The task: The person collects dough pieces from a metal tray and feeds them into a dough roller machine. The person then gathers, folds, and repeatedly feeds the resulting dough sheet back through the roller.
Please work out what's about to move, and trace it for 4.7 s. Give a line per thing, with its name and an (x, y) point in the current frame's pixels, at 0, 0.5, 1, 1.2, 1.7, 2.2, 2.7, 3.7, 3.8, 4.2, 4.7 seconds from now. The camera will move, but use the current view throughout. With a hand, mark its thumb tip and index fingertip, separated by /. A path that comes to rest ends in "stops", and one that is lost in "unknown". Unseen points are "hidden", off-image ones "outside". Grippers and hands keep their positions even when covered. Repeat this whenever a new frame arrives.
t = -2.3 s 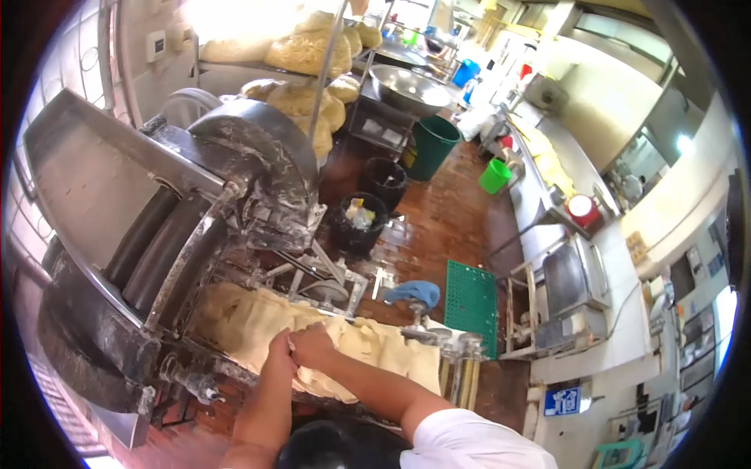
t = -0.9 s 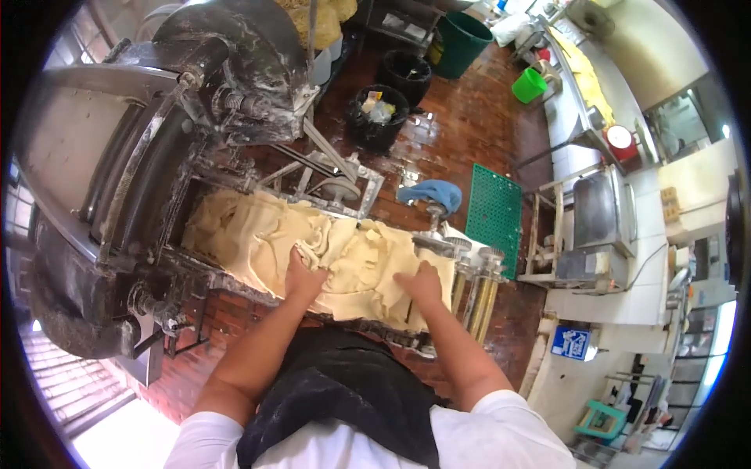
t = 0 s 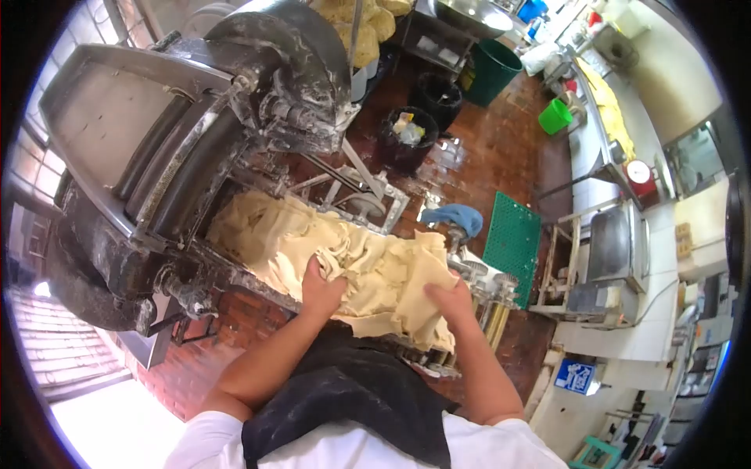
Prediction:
batch of pale dough: (390, 281) (371, 261) (81, 32) hidden (103, 120) (102, 128) (143, 133) (135, 131) (136, 135) (146, 135) (257, 221)
left hand: (339, 278)/(330, 254) (294, 250)/(280, 192) unknown
right hand: (427, 288)/(436, 273) (473, 269)/(473, 226) unknown

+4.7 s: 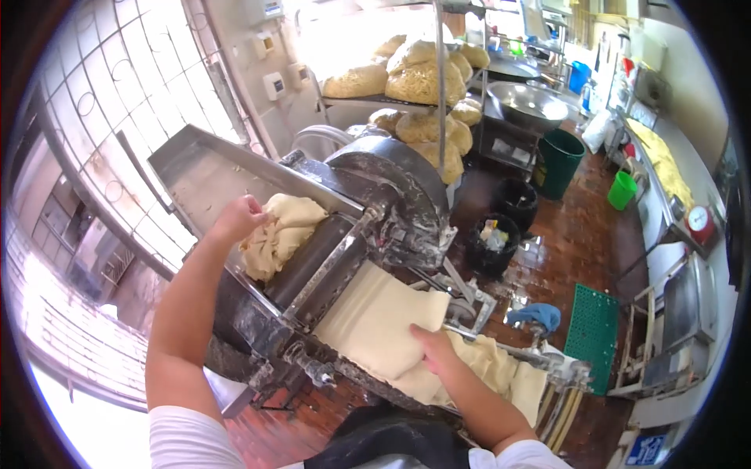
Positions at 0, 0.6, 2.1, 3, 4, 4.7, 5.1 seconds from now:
batch of pale dough: (378, 319) (412, 336) (480, 363) (304, 257) (344, 285) stops
ragged dough sheet: hidden hidden hidden hidden (492, 384) (499, 380) (466, 374)
left hand: (266, 219)/(255, 213) (380, 392)/(385, 392) (424, 306)/(435, 301) (216, 181)/(216, 187) (237, 354)/(266, 310) (466, 373)/(472, 390) (455, 358)/(449, 349)
right hand: (411, 327)/(411, 324) (478, 350)/(476, 343) (576, 369)/(574, 359) (419, 316)/(419, 310) (549, 399)/(561, 402) (498, 380)/(500, 377) (520, 381)/(520, 384)

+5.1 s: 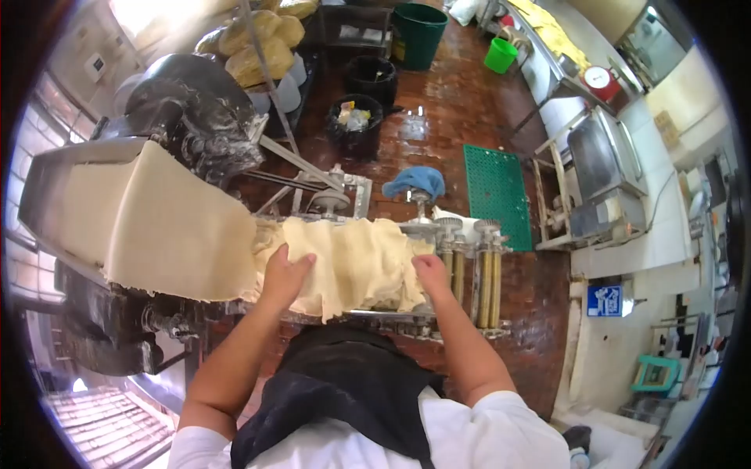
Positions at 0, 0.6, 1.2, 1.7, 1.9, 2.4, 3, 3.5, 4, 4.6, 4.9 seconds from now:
batch of pale dough: (158, 229) (158, 229) (158, 229) (158, 229) (158, 229) (147, 216) (196, 237) (96, 225) (129, 216) (39, 188) (31, 188)
ragged dough sheet: (352, 267) (280, 155) (94, 200) (91, 208) (78, 205) (83, 199) (72, 197) (30, 216) (51, 214) hidden hidden
left hand: (310, 257)/(303, 249) (92, 83)/(114, 52) (40, 174)/(40, 170) (63, 196)/(75, 171) (101, 275)/(99, 227) (121, 214)/(119, 188) (107, 228)/(112, 200) unknown
right hand: (412, 259)/(416, 262) (344, 242)/(321, 232) (91, 231)/(107, 229) (96, 217)/(107, 221) (95, 215)/(106, 225) (251, 223)/(251, 235) (256, 230)/(252, 230) (80, 154)/(81, 178) (159, 212)/(155, 225) unknown

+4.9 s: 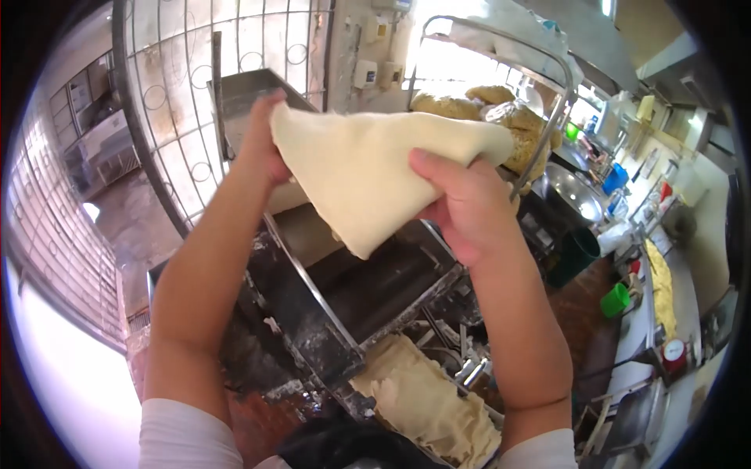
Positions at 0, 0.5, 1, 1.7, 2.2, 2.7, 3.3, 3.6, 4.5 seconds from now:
batch of pale dough: (370, 170) (326, 204) (331, 223) (338, 230) (332, 227) (338, 230) (331, 238) (333, 240) (407, 371)
left hand: (282, 91)/(319, 109) (281, 166)/(282, 162) (298, 161)/(289, 155) (335, 176)/(319, 178) (338, 178)/(328, 181) (359, 177)/(339, 168) (336, 197)/(308, 177) (330, 197)/(308, 178) (330, 176)/(315, 179)
right hand: (423, 152)/(412, 143) (402, 227)/(400, 230) (495, 284)/(481, 283) (405, 326)/(388, 325) (379, 288)/(361, 281) (387, 289)/(368, 283) (407, 342)/(402, 337) (429, 366)/(429, 359) (461, 423)/(464, 420)

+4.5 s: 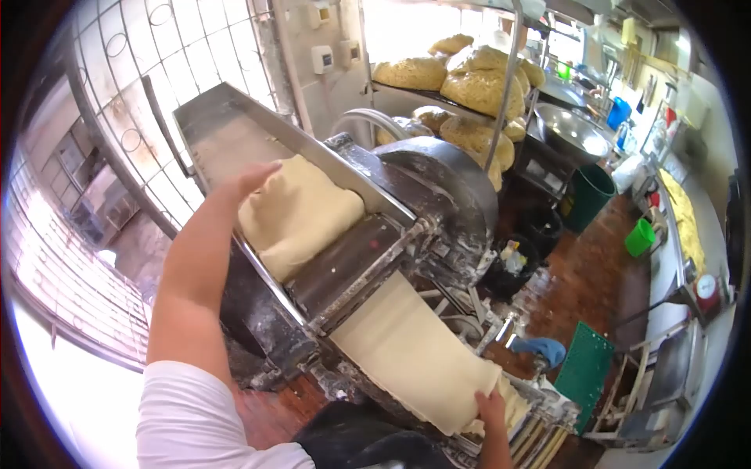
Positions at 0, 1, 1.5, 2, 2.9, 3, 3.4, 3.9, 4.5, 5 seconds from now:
batch of pale dough: (405, 346) (314, 228) (375, 322) (397, 333) (433, 373) (434, 374) (429, 371) (494, 397) (518, 421) (518, 421)
left hand: (279, 165)/(272, 171) (265, 389)/(266, 390) (324, 391)/(325, 386) (360, 356)/(359, 350) (415, 372)/(422, 352) (421, 375)/(423, 348) (395, 365)/(378, 344) (454, 393)/(448, 374) (445, 403)/(441, 368) (438, 399)/(442, 370)
right hand: (476, 396)/(481, 392) (355, 265)/(341, 262) (381, 298)/(380, 296) (423, 344)/(421, 342) (461, 386)/(474, 385) (469, 389)/(483, 390) (454, 385)/(469, 387) (522, 413)/(532, 395) (513, 433)/(512, 432) outside

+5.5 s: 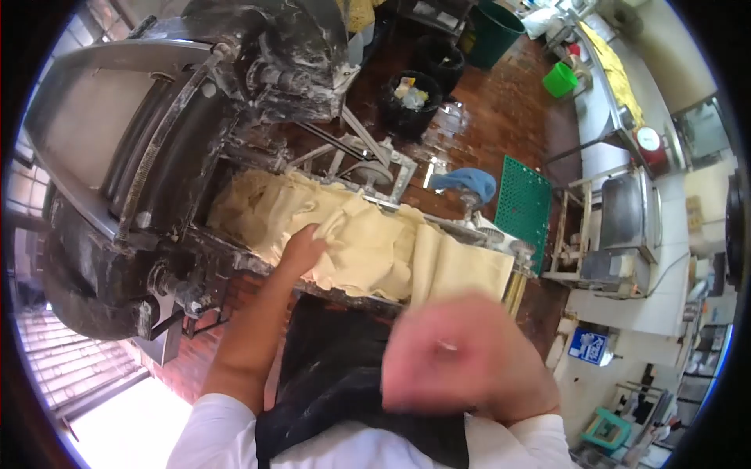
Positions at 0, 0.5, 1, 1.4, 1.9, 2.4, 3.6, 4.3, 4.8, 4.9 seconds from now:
bundle of layered dough scraps: (346, 240) (347, 242) (327, 236) (317, 231) (328, 236) (349, 247) (362, 190) hidden hidden hidden
left hand: (322, 242)/(322, 228) (325, 251)/(325, 234) (280, 226)/(271, 226) (292, 226)/(283, 222) (316, 239)/(310, 225) (320, 233)/(292, 216) (338, 232)/(336, 198) unknown
right hand: (400, 382)/(393, 374) (378, 254)/(385, 262) (342, 227)/(356, 239) (319, 225)/(341, 227) (340, 238)/(343, 229) (394, 251)/(400, 246) (375, 228)/(363, 208) unknown

